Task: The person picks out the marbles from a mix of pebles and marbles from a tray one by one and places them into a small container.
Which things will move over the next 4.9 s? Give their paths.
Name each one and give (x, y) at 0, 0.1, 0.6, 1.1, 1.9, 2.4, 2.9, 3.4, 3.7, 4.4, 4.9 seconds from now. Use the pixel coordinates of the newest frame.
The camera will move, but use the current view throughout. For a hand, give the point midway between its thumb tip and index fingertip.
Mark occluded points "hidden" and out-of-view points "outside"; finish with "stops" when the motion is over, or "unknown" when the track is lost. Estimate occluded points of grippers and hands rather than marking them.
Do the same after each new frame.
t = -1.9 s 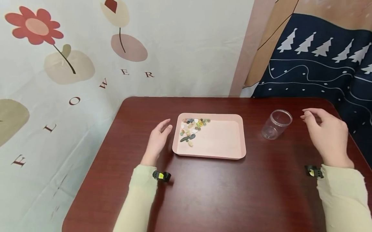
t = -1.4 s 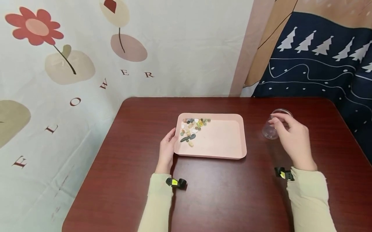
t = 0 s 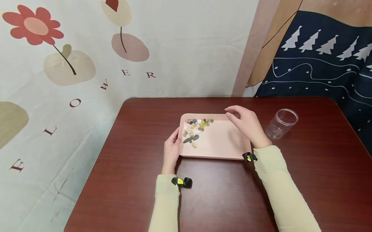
gray-green glass marble: (212, 121) (212, 121) (212, 121) (212, 121) (212, 121) (213, 122) (212, 121) (212, 120) (213, 118) (221, 119) (231, 124)
right hand: (221, 112) (219, 112) (214, 114) (211, 118) (207, 121) (207, 123) (208, 124) (208, 121) (208, 118) (216, 120) (225, 124)

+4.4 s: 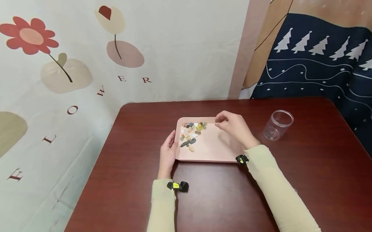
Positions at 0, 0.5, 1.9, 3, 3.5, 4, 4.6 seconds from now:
gray-green glass marble: (216, 122) (226, 126) (242, 125) (269, 117) (274, 116) (287, 115) (293, 116)
right hand: (212, 122) (221, 126) (236, 126) (264, 115) (270, 114) (285, 114) (290, 115)

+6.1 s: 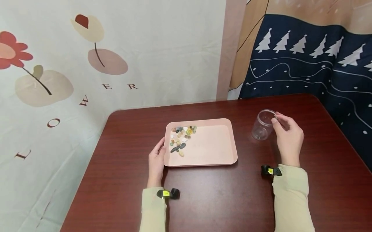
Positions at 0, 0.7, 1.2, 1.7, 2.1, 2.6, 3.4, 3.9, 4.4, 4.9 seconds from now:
gray-green glass marble: (274, 117) (274, 117) (273, 117) (259, 136) stops
right hand: (271, 116) (270, 116) (271, 116) (273, 115) (278, 114) (276, 112) (263, 114) (256, 115) (258, 115) (250, 116)

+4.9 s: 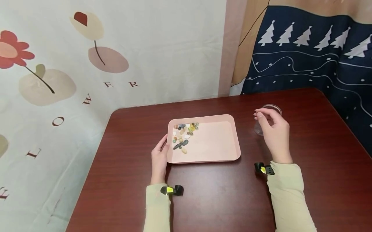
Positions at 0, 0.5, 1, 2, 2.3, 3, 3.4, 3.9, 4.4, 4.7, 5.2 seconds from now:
right hand: (253, 112) (247, 113) (238, 116) (212, 120) (207, 116) (196, 117) (198, 120) (195, 122) (190, 125) (190, 128) (192, 131)

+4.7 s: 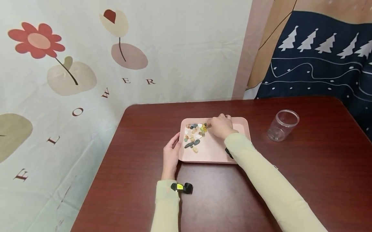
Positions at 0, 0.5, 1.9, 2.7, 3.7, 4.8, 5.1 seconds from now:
olive-green glass marble: (208, 127) (208, 127) (216, 122) (229, 122) (251, 128) (274, 123) (284, 120)
right hand: (203, 128) (205, 131) (210, 123) (222, 122) (244, 128) (268, 122) (279, 119)

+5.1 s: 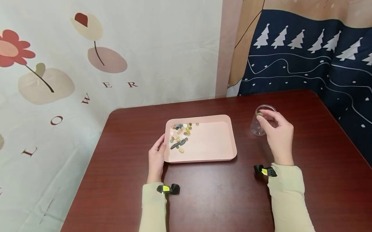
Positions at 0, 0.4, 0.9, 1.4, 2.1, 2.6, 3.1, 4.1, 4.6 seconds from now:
olive-green glass marble: (259, 115) (266, 114) (267, 114) (267, 113) (265, 109) (263, 110) (263, 111) (262, 111) (260, 130)
right hand: (255, 114) (263, 114) (264, 113) (264, 112) (263, 108) stops

